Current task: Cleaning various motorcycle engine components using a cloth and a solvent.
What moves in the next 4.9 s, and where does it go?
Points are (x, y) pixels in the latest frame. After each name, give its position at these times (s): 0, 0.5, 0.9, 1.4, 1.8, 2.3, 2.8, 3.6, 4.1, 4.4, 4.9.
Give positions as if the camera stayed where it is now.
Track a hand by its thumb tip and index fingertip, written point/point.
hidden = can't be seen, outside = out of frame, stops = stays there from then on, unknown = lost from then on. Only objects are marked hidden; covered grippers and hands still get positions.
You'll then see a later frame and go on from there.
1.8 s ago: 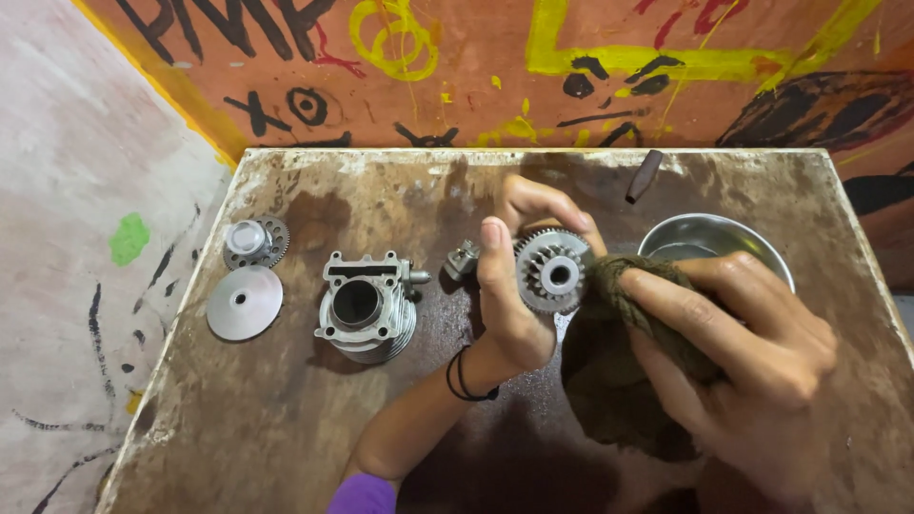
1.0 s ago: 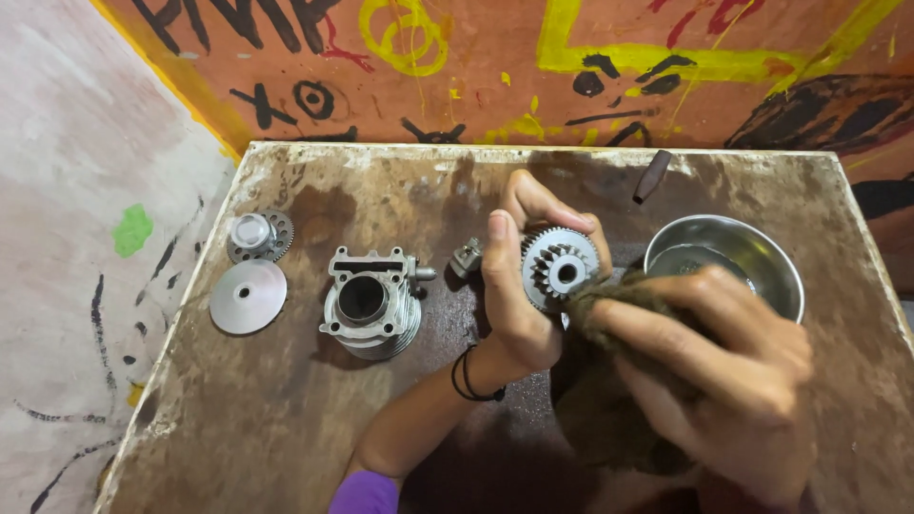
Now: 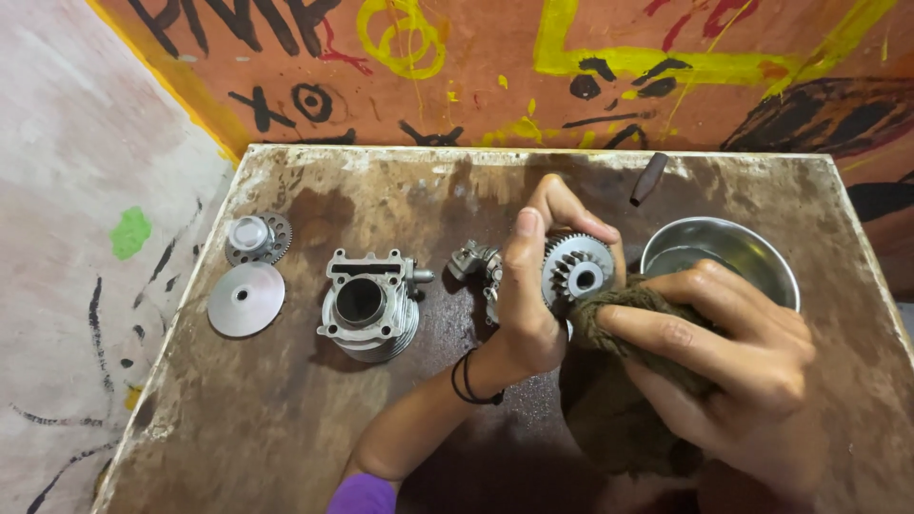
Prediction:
metal double gear: (577, 273) (584, 285) (613, 298) (591, 311) (579, 340) (622, 317) (565, 283) (573, 261) (571, 267) (575, 266) (580, 269)
olive green cloth: (628, 368) (657, 357) (653, 348) (645, 331) (640, 344) (645, 352) (628, 332) (629, 319) (628, 331) (630, 328) (637, 336)
left hand: (524, 211)/(587, 243) (539, 206)/(610, 259) (613, 227)/(630, 206) (585, 261)/(609, 211) (586, 285)/(621, 234) (621, 261)/(625, 262) (514, 223)/(587, 255) (535, 178)/(598, 251) (533, 184)/(598, 251) (540, 183)/(602, 256) (543, 186)/(607, 260)
right hand: (625, 354)/(611, 310) (666, 329)/(660, 278) (662, 296)/(667, 248) (646, 298)/(647, 265) (646, 334)/(635, 299) (675, 310)/(676, 261) (589, 338)/(622, 264) (607, 326)/(613, 292) (595, 315)/(620, 263) (602, 326)/(622, 289) (597, 322)/(622, 280)

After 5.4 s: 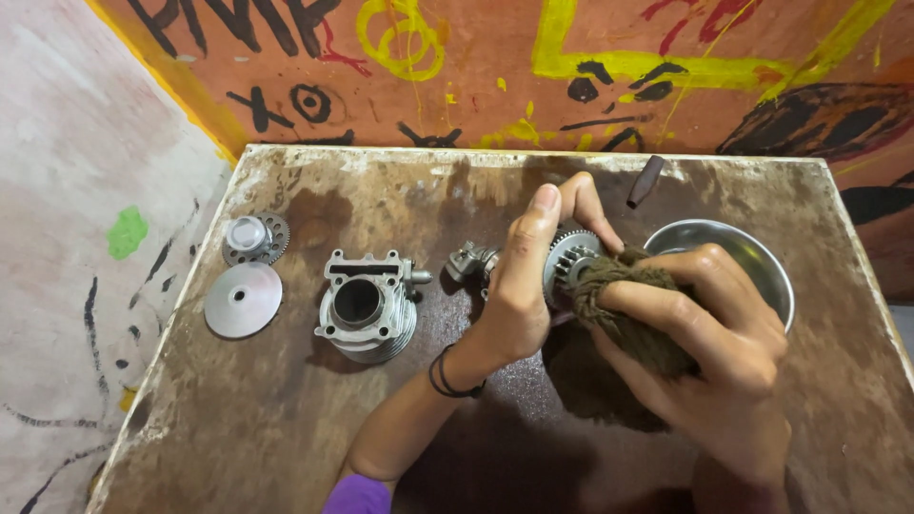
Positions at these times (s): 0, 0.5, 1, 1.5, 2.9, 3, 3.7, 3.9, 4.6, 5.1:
metal double gear: (571, 266) (576, 273) (571, 273) (560, 266) (563, 272) (562, 274) (571, 282) (576, 292) (574, 290) (569, 286)
olive green cloth: (628, 336) (632, 346) (624, 344) (611, 330) (618, 356) (621, 344) (634, 353) (637, 362) stops
left hand: (536, 188)/(596, 253) (546, 193)/(604, 262) (540, 195)/(599, 255) (529, 192)/(590, 257) (521, 198)/(584, 255) (525, 197)/(589, 247) (530, 206)/(593, 265) (539, 212)/(602, 272) (535, 216)/(601, 274) (532, 208)/(594, 269)
right hand: (596, 322)/(612, 284) (591, 325)/(617, 281) (588, 321)/(613, 277) (587, 321)/(594, 276) (625, 338)/(614, 279) (624, 329)/(617, 270) (633, 335)/(624, 279) (640, 346)/(625, 293) (642, 354)/(629, 295) (638, 349)/(628, 285)

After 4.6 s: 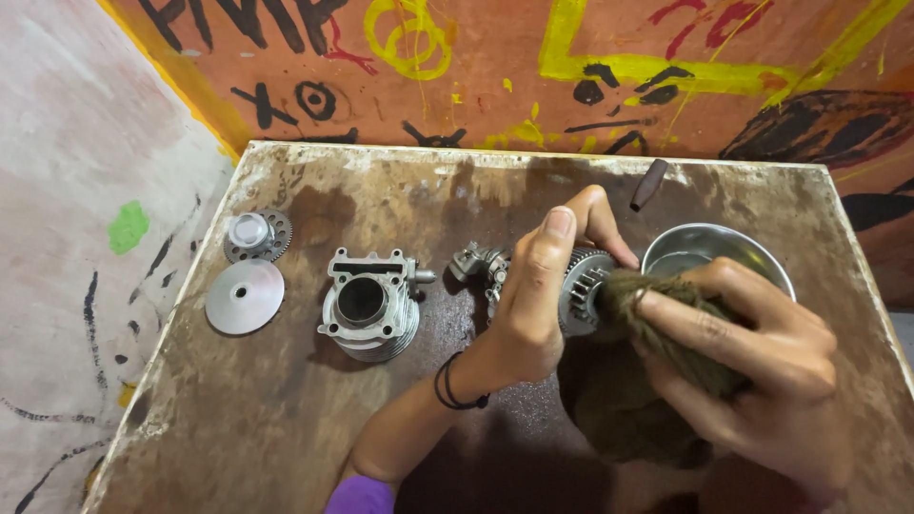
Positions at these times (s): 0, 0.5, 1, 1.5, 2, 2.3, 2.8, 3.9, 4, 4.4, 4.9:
metal double gear: (586, 290) (580, 286) (587, 285) (595, 286) (593, 284) (570, 263) (570, 270) (579, 279) stops
olive green cloth: (643, 364) (641, 368) (655, 376) (650, 370) (659, 369) (634, 373) (630, 375) (644, 381) (640, 385) (638, 388) (651, 386)
left hand: (549, 214)/(612, 274) (545, 206)/(605, 269) (548, 209)/(611, 269) (560, 209)/(618, 272) (557, 202)/(615, 263) (514, 193)/(586, 229) (506, 204)/(583, 238) (519, 212)/(593, 254) (528, 214)/(602, 255) stops
right hand: (651, 356)/(640, 296) (647, 351)/(640, 286) (652, 350)/(643, 293) (659, 363)/(641, 309) (663, 353)/(649, 291) (635, 365)/(611, 310) (637, 369)/(622, 312) (645, 371)/(623, 321) (644, 377)/(618, 327) (634, 389)/(609, 336) (651, 385)/(623, 328)

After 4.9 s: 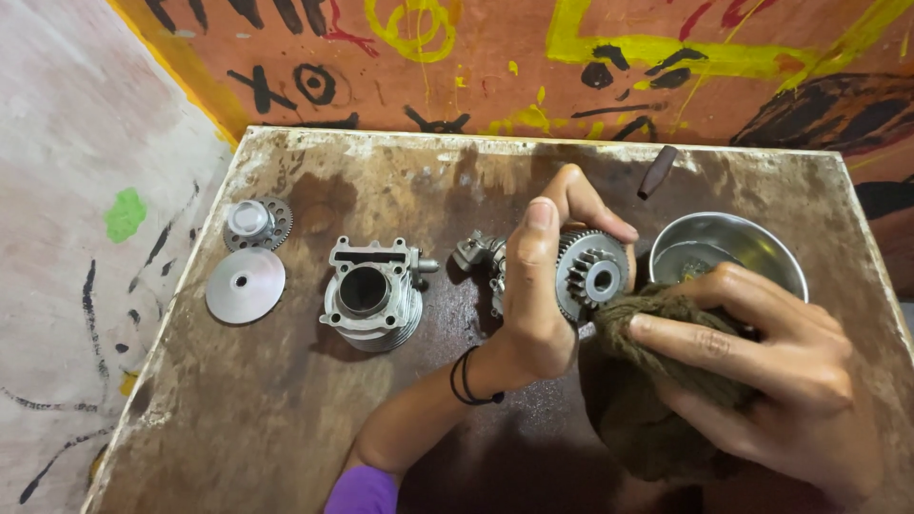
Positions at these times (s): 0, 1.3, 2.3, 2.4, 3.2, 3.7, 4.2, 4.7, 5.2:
metal double gear: (593, 274) (598, 281) (603, 287) (600, 287) (601, 286) (602, 291) (602, 289) (602, 288) (632, 286)
olive green cloth: (660, 378) (670, 382) (653, 397) (662, 393) (668, 379) (677, 376) (667, 386) stops
left hand: (530, 203)/(609, 248) (533, 209)/(615, 255) (543, 219)/(620, 261) (536, 216)/(616, 260) (539, 212)/(618, 259) (539, 217)/(621, 263) (538, 213)/(623, 261) (540, 212)/(621, 261) (603, 218)/(641, 248)
right hand: (659, 378)/(632, 319) (674, 378)/(645, 318) (636, 403)/(612, 349) (656, 389)/(632, 341) (669, 375)/(648, 318) (686, 364)/(668, 301) (677, 387)/(653, 321) (677, 381)/(662, 315) (672, 391)/(656, 325)

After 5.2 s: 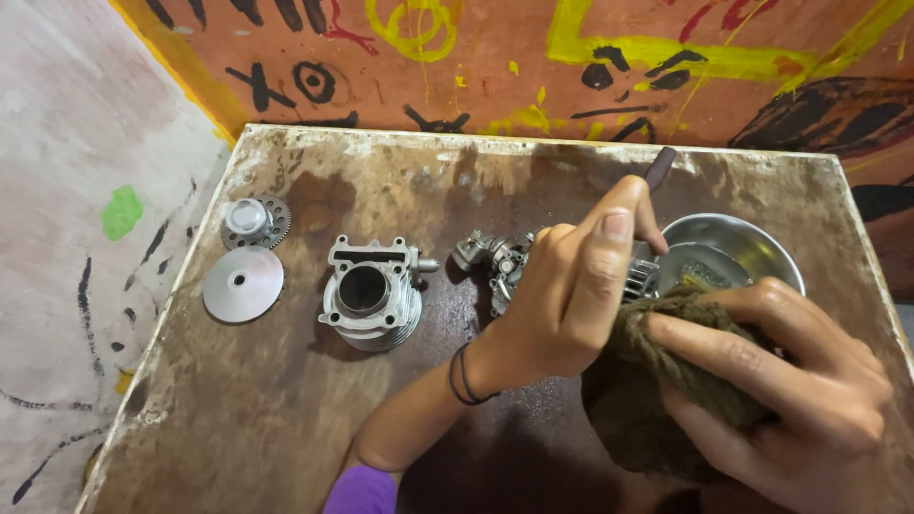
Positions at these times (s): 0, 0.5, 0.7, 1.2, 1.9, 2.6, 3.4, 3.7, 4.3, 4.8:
metal double gear: (638, 280) (646, 296) (640, 300) (631, 314) (643, 279) (619, 315) (629, 309) (630, 307) (624, 263) (624, 309)
olive green cloth: (664, 381) (673, 365) (671, 358) (663, 365) (661, 351) (664, 348) (660, 347) (655, 353) (650, 353) (673, 343)
left hand: (611, 211)/(647, 243) (643, 220)/(655, 256) (638, 222)/(647, 260) (634, 230)/(651, 256) (629, 232)/(655, 266) (622, 223)/(642, 262) (625, 227)/(640, 259) (622, 241)/(636, 244) (614, 242)/(623, 233) (625, 251)/(628, 259)
right hand: (676, 387)/(662, 320) (699, 341)/(706, 272) (700, 344)/(704, 265) (669, 354)/(682, 277) (642, 372)/(649, 325) (651, 333)/(669, 276) (670, 330)/(678, 267) (667, 338)/(671, 274) (626, 340)/(652, 289) (630, 338)/(674, 275)

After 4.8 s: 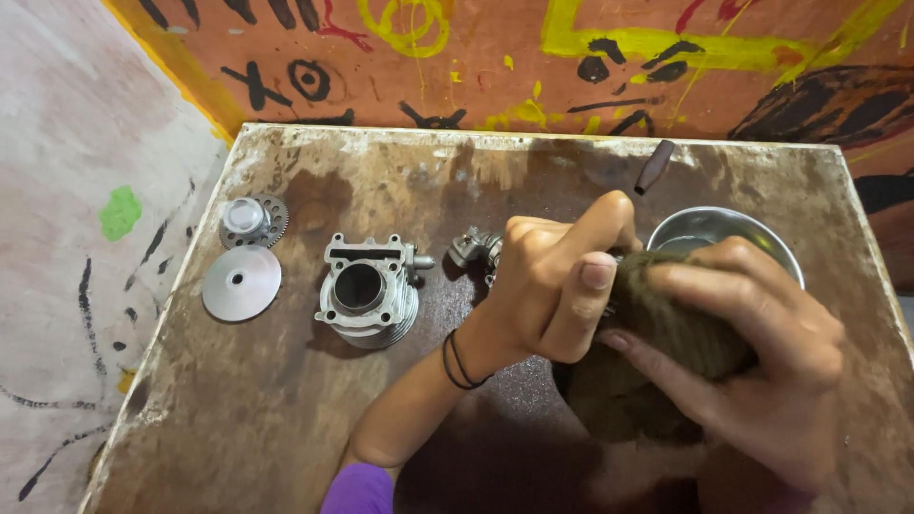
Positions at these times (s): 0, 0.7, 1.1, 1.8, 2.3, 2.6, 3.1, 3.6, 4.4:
metal double gear: (610, 307) (615, 268) (613, 269) (610, 279) (624, 289) (619, 288) stops
olive green cloth: (660, 340) (638, 335) (636, 341) (644, 340) (654, 348) (654, 346) (645, 356) (658, 364) (646, 348)
left hand: (609, 249)/(615, 257) (599, 241)/(615, 259) (594, 242)/(611, 256) (592, 255)/(618, 259) (609, 264)/(621, 275) (600, 264)/(625, 263) (597, 264)/(630, 266) stops
right hand: (618, 336)/(659, 273) (608, 340)/(638, 297) (603, 338)/(632, 307) (597, 352)/(627, 321) (602, 383)/(640, 351) (612, 385)/(639, 335) (599, 375)/(636, 328) (613, 357)/(655, 301) (604, 372)/(625, 338)

